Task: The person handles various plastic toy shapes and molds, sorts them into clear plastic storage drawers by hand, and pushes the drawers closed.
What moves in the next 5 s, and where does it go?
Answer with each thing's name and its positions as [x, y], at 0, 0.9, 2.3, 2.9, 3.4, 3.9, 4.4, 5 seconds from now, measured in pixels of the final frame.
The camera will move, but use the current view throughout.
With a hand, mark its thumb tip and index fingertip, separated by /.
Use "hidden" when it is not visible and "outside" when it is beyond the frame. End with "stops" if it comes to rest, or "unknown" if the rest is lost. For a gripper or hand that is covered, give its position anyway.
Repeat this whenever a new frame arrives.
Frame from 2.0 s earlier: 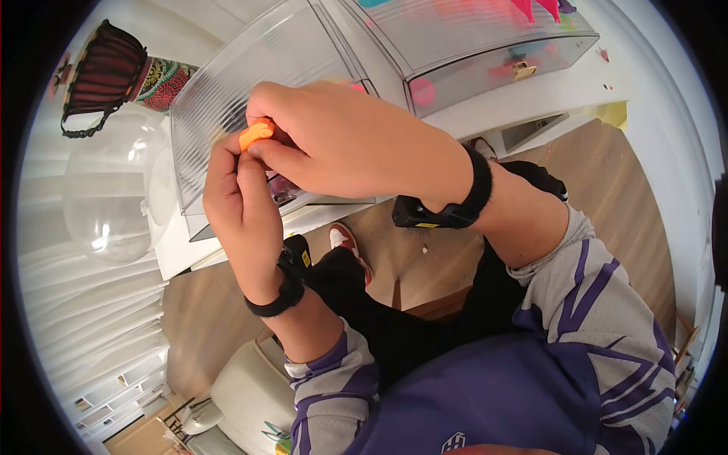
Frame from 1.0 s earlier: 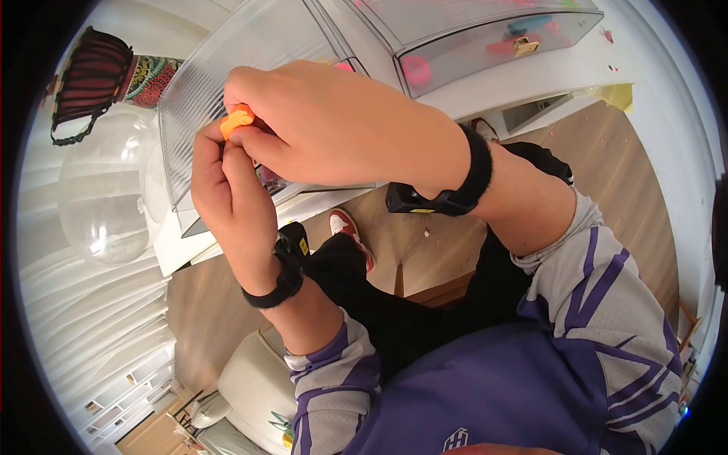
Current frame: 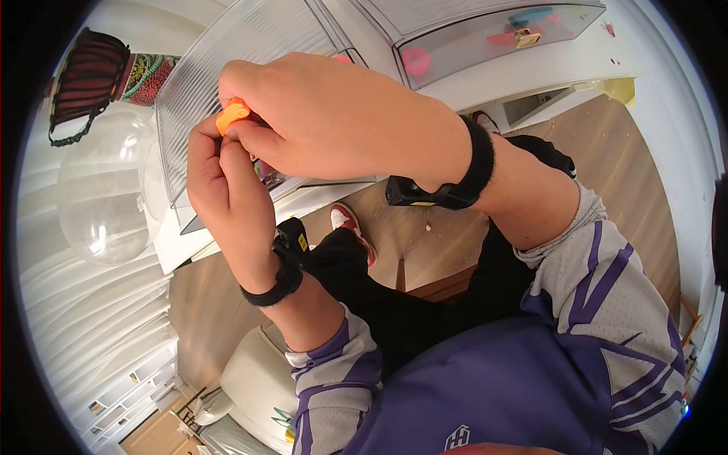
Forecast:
right hand: [247, 126]/[252, 110] [248, 125]/[253, 111] [251, 134]/[260, 113] [265, 142]/[267, 124] [261, 141]/[259, 120] stops

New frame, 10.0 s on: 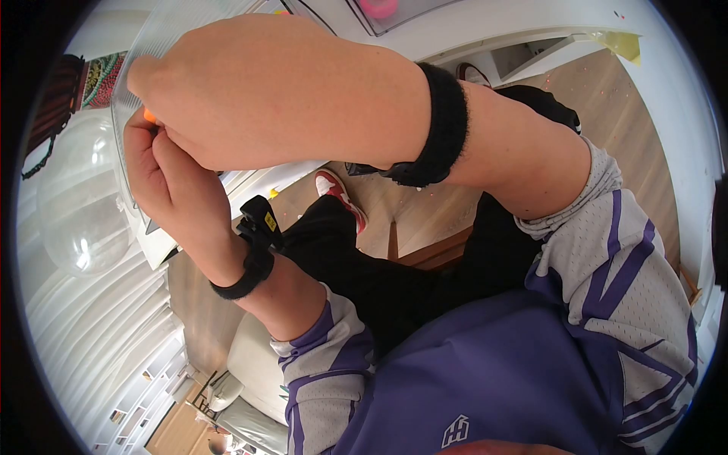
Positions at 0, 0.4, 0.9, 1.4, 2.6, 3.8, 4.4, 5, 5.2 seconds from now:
small orange plastic mold: [150, 115] [148, 117] [146, 118] hidden hidden [154, 112] [180, 97] [182, 101] [175, 113]
left hand: [158, 127]/[175, 100] [156, 126]/[173, 102] [158, 125]/[173, 101] [155, 117]/[173, 102] [162, 125]/[175, 100] [165, 120]/[179, 94] [163, 126]/[178, 97] [150, 129]/[164, 101] [145, 136]/[159, 106]

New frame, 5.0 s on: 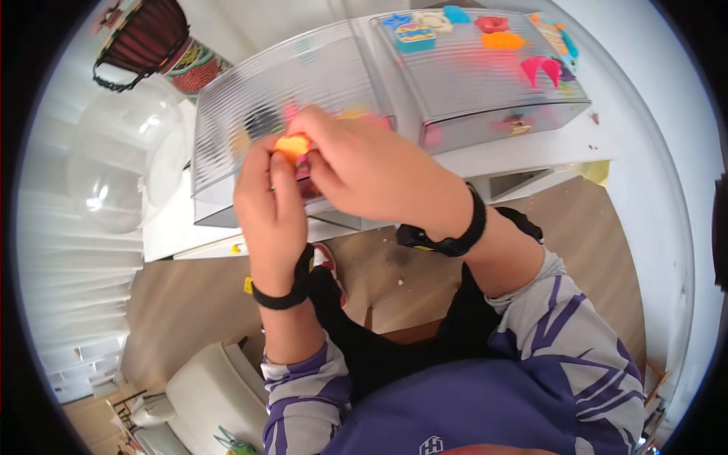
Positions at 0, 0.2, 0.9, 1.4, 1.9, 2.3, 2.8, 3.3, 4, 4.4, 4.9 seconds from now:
small orange plastic mold: [292, 147] [284, 152] [354, 137] [354, 137] hidden hidden hidden hidden hidden hidden hidden
clear drawer full of colorful molds: [309, 185] [309, 185] [314, 164] [314, 159] [301, 140] stops
clear drawer with pink toys and teal stick: [500, 119] [500, 119] [500, 119] [500, 119] [500, 119] [504, 124] [509, 138] stops
curved pink plastic piece: [541, 68] [541, 68] [541, 68] [541, 68] [541, 68] [541, 68] [541, 68] [539, 70] [473, 75] [470, 59] [511, 61]
left hand: [275, 154]/[288, 141] [267, 155]/[283, 141] [313, 158]/[304, 125] [336, 168]/[313, 129] [319, 144]/[308, 138] [315, 148]/[306, 140] [314, 150]/[308, 141] [315, 147]/[309, 137] [317, 147]/[307, 135] [319, 149]/[308, 135] [322, 150]/[315, 137]
right hand: [317, 156]/[304, 136] [323, 147]/[315, 133] [431, 105]/[434, 67] [442, 127]/[434, 88] [515, 121]/[524, 120] [526, 130]/[530, 124] [531, 137]/[542, 143] [540, 70]/[548, 47] [473, 90]/[475, 56] [458, 75]/[459, 42] [510, 20]/[498, 15]

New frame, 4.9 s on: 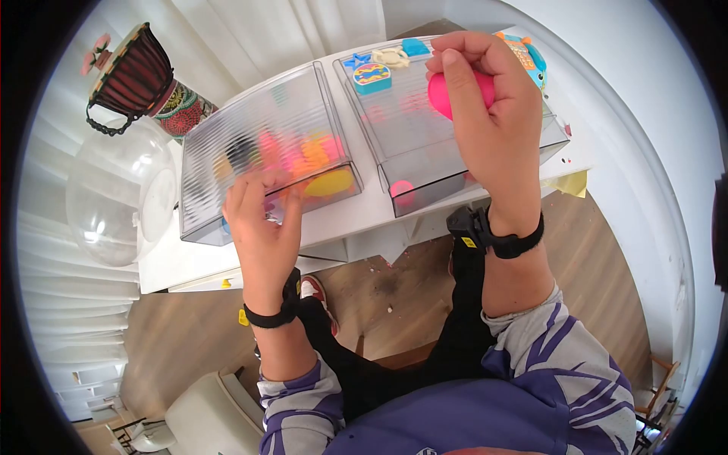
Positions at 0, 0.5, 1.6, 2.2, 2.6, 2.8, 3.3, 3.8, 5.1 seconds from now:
curved pink plastic piece: [457, 93] [454, 114] [417, 127] [425, 155] [441, 155] [448, 151] [468, 142] [463, 149] [450, 168]
dark purple toy figure: [523, 89] [523, 89] [523, 89] [523, 89] [523, 89] [523, 89] [523, 89] [523, 89] [506, 98]
right hand: [448, 54]/[438, 51] [461, 49]/[439, 84] [406, 136]/[405, 117] [425, 165]/[410, 138] [436, 168]/[419, 138] [445, 164]/[432, 133] [455, 153]/[460, 121] [458, 148]/[479, 124] [504, 99]/[501, 86]

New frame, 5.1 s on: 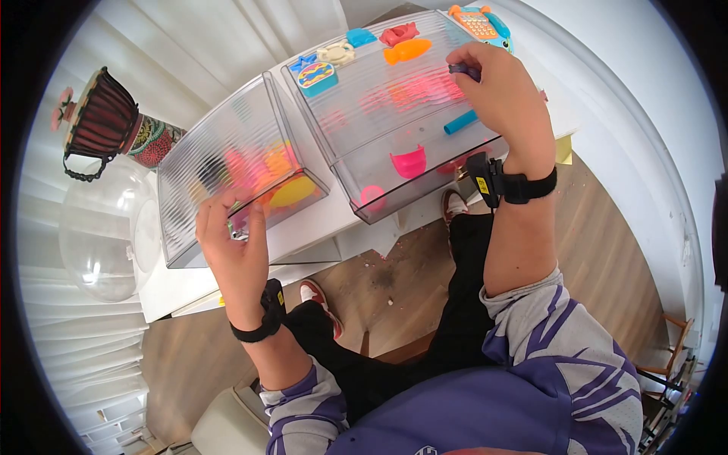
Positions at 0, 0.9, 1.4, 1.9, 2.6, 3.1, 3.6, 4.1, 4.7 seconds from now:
dark purple toy figure: [464, 71] [337, 107] [334, 119] [336, 121] [381, 171] stops
orange carrot-shaped mold: [407, 50] [407, 50] [407, 50] [407, 50] [407, 50] [400, 58] [405, 69] [384, 56] [350, 97]
right hand: [460, 73]/[456, 60] [324, 114]/[334, 117] [310, 124]/[331, 124] [311, 127]/[330, 128] [320, 140]/[364, 148] [405, 79]/[389, 47] [391, 78]/[393, 60] [352, 58]/[363, 41] [318, 122]/[341, 88]

